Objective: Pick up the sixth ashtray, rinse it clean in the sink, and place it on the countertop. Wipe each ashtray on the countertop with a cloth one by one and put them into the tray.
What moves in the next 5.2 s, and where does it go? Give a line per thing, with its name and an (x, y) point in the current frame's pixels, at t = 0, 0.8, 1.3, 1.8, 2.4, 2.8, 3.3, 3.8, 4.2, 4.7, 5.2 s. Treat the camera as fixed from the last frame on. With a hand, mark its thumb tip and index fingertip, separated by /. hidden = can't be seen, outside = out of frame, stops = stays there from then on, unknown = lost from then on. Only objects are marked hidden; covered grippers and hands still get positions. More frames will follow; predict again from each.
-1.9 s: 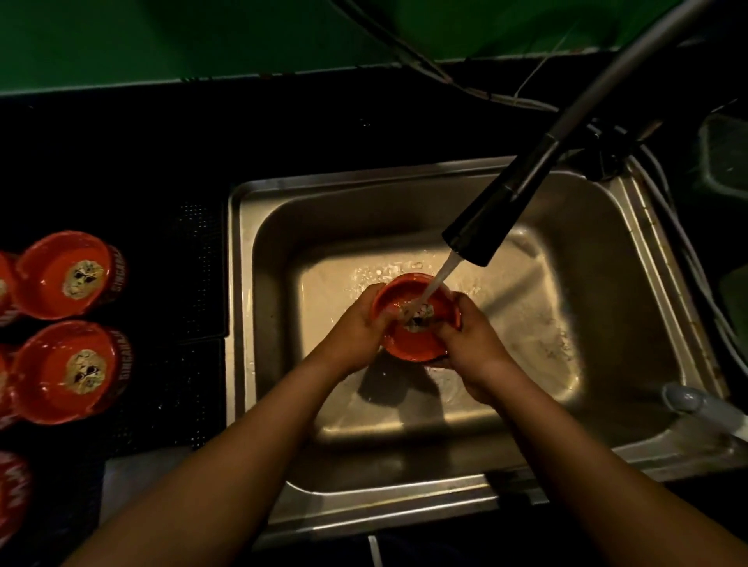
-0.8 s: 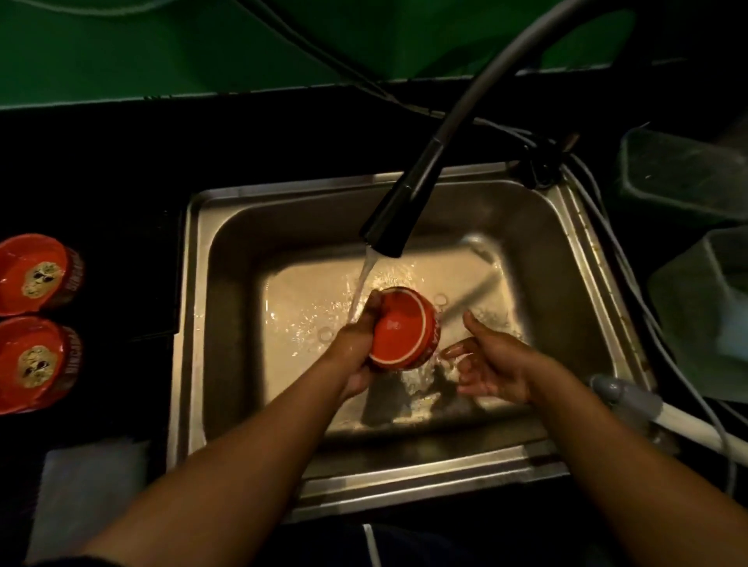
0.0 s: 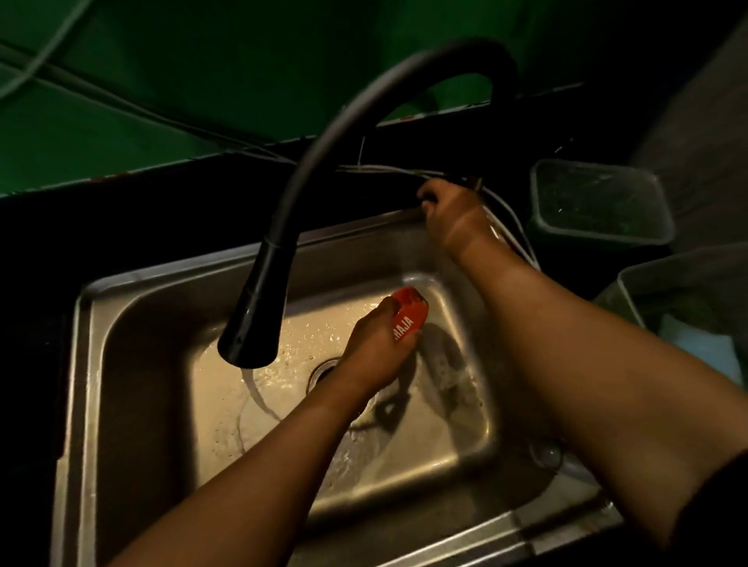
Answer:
red ceramic ashtray: (406, 314) (355, 412) (51, 566) outside outside outside outside outside outside outside outside
black faucet handle: (450, 195) (454, 218) hidden hidden hidden hidden hidden hidden hidden hidden hidden
left hand: (419, 321)/(406, 304) (333, 377)/(338, 385) outside outside outside outside outside outside outside outside outside
right hand: (428, 202)/(421, 194) (411, 362)/(401, 372) (117, 488)/(117, 492) outside outside outside outside outside outside outside outside

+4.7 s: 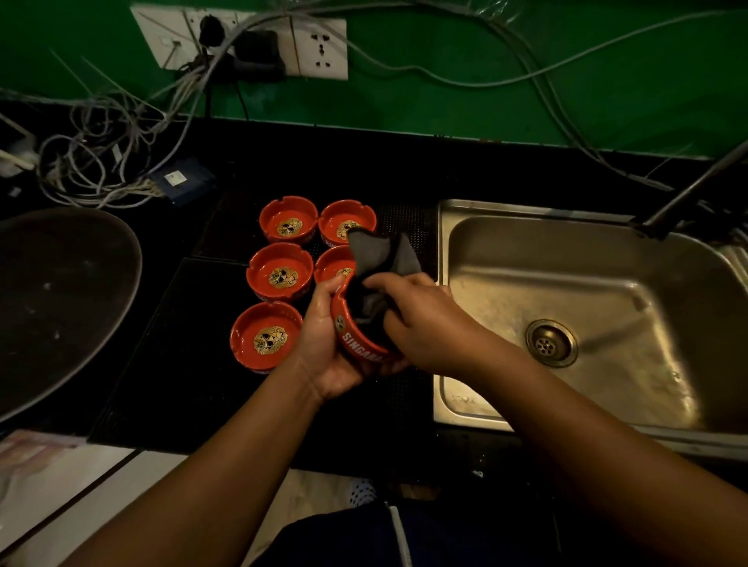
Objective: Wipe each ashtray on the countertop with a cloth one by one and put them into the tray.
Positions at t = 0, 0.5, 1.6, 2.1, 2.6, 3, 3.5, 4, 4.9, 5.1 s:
red ceramic ashtray: (365, 319) (361, 299) (352, 303) (365, 292) (366, 286) (370, 285) (375, 289) (365, 287) (378, 309) (380, 294)
dark gray cloth: (380, 275) (394, 275) (361, 282) (371, 274) (371, 290) (370, 280) (407, 304) (448, 273) (431, 311) (415, 292)
left hand: (344, 275)/(397, 287) (343, 254)/(393, 270) (336, 262)/(385, 279) (348, 252)/(393, 265) (346, 246)/(397, 265) (351, 241)/(401, 264) (368, 248)/(406, 265) (368, 252)/(363, 230) (397, 347)/(378, 338) (373, 276)/(373, 309)
right hand: (382, 310)/(357, 276) (404, 308)/(390, 281) (340, 314)/(342, 266) (362, 280)/(354, 263) (382, 310)/(360, 281) (372, 290)/(357, 263) (382, 273)/(372, 288) (464, 227)/(423, 244) (394, 299)/(390, 295) (408, 238)/(384, 267)

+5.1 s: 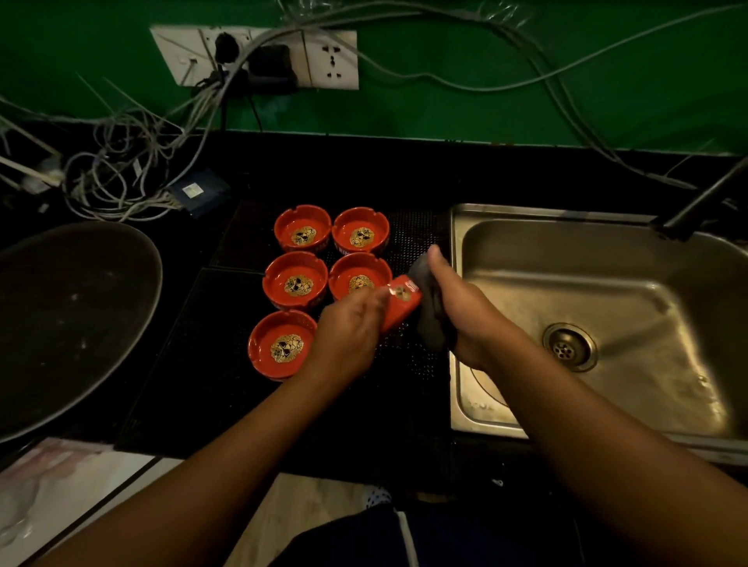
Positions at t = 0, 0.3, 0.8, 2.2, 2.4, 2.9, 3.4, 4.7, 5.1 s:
red ceramic ashtray: (395, 303) (381, 316) (382, 314) (416, 320) (410, 319) (404, 327) (415, 349) (400, 295) (403, 307)
dark gray cloth: (430, 299) (380, 278) (395, 278) (389, 315) (387, 292) (382, 313) (371, 350) (351, 320) (349, 326)
left hand: (388, 285)/(388, 317) (375, 271)/(398, 291) (341, 281)/(369, 294) (335, 269)/(332, 259) (423, 324)/(421, 273) (380, 264)/(404, 275) (405, 272)/(409, 309) (355, 248)/(383, 272) (369, 249)/(379, 289)
right hand: (422, 245)/(398, 275) (392, 275)/(382, 270) (404, 245)/(391, 250) (431, 282)/(395, 297) (430, 286)/(393, 295) (428, 274)/(402, 291) (399, 270)/(396, 305) (436, 236)/(401, 265) (408, 267)/(401, 268)

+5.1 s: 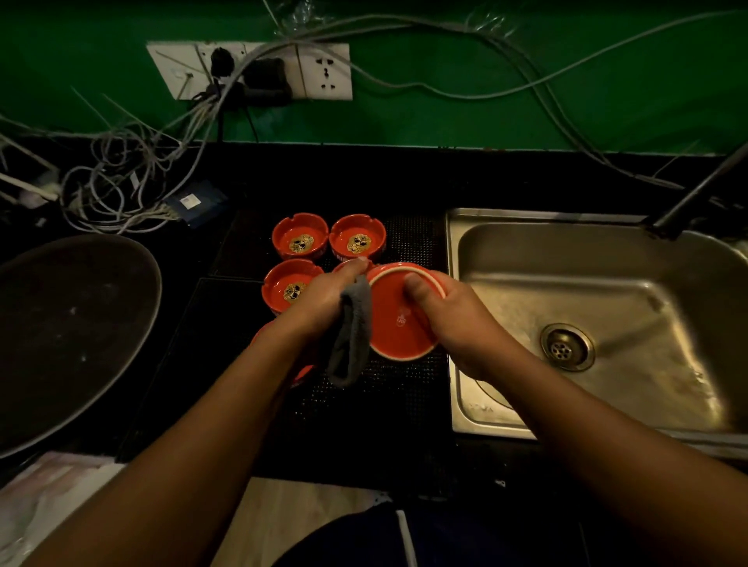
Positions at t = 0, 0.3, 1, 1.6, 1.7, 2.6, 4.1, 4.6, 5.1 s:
red ceramic ashtray: (402, 311) (399, 347) (421, 316) hidden hidden (422, 286) (441, 311) stops
dark gray cloth: (349, 331) (372, 335) (401, 301) (393, 289) (410, 287) (413, 307) (408, 340) (423, 301) (422, 296)
left hand: (367, 255)/(378, 294) (381, 255)/(397, 291) (427, 341)/(430, 297) (437, 320)/(437, 274) (431, 308)/(438, 268) (446, 316)/(429, 310) (424, 340)/(428, 331) (444, 323)/(431, 278) (434, 319)/(436, 287)
right hand: (406, 272)/(399, 272) (401, 282)/(388, 301) (437, 289)/(414, 291) (431, 292)/(405, 291) (421, 297)/(396, 295) (454, 243)/(394, 277) (475, 273)/(416, 290) (454, 279)/(399, 292) (454, 273)/(404, 289)

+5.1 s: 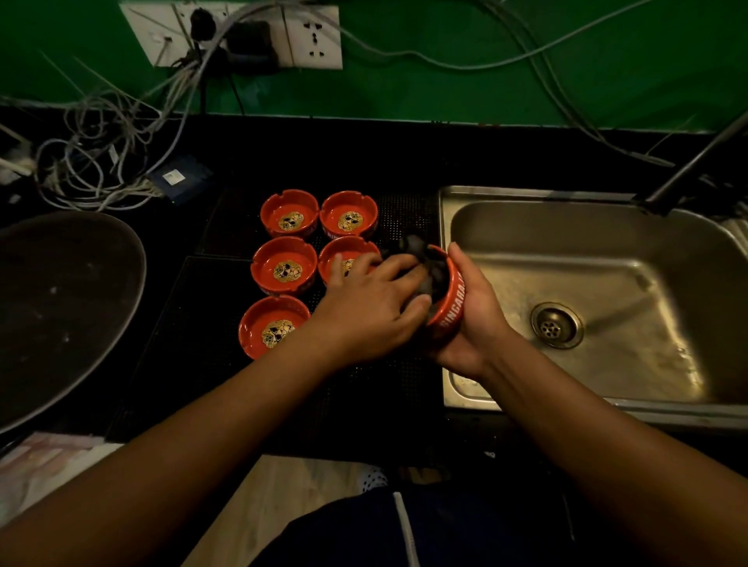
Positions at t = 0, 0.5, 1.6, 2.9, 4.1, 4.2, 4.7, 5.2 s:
red ceramic ashtray: (432, 292) (423, 303) (393, 343) (66, 304) (82, 245) stops
dark gray cloth: (415, 271) (424, 324) (351, 294) hidden (364, 350) (364, 350) (364, 350) (353, 369)
left hand: (427, 293)/(429, 262) (442, 349)/(450, 306) (347, 276)/(352, 271) (17, 317)/(26, 310) (152, 259)/(163, 252) (197, 262)/(208, 256) (356, 342)/(358, 326) (310, 350)/(309, 326)
right hand: (447, 247)/(396, 265) (451, 264)/(401, 292) (379, 330)/(394, 287) (112, 296)/(121, 265) (192, 270)/(199, 254) (237, 269)/(241, 252) (372, 342)/(396, 316) (358, 362)/(381, 337)

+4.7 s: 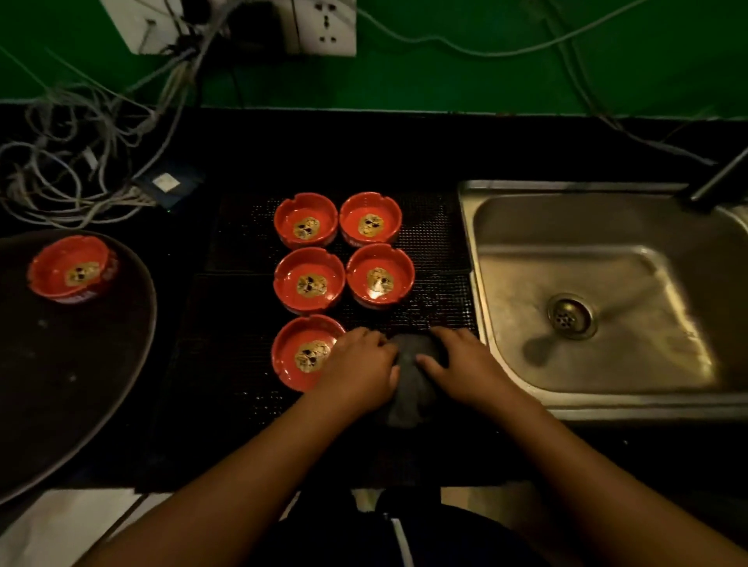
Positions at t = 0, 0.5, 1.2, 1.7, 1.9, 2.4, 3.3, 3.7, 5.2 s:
red ceramic ashtray: (309, 352) (310, 350) (316, 366) (297, 359) (299, 349) (313, 334) (296, 336) (283, 331) (397, 333)
dark gray cloth: (414, 376) (402, 391) (374, 325) (281, 334) (268, 344) (307, 305) (280, 329) (281, 332) (382, 337)
left hand: (400, 360)/(395, 340) (353, 373)/(348, 346) (293, 351)/(297, 354) (263, 299)/(320, 316) (264, 302)/(315, 323) (293, 276)/(351, 298) (277, 280)/(327, 306) (283, 275)/(322, 300) (342, 292)/(363, 298)
right hand: (415, 359)/(432, 327) (405, 382)/(422, 351) (376, 317)/(387, 289) (295, 348)/(295, 300) (280, 365)/(265, 322) (311, 307)/(317, 271) (291, 334)/(302, 294) (277, 320)/(269, 311) (428, 320)/(397, 320)

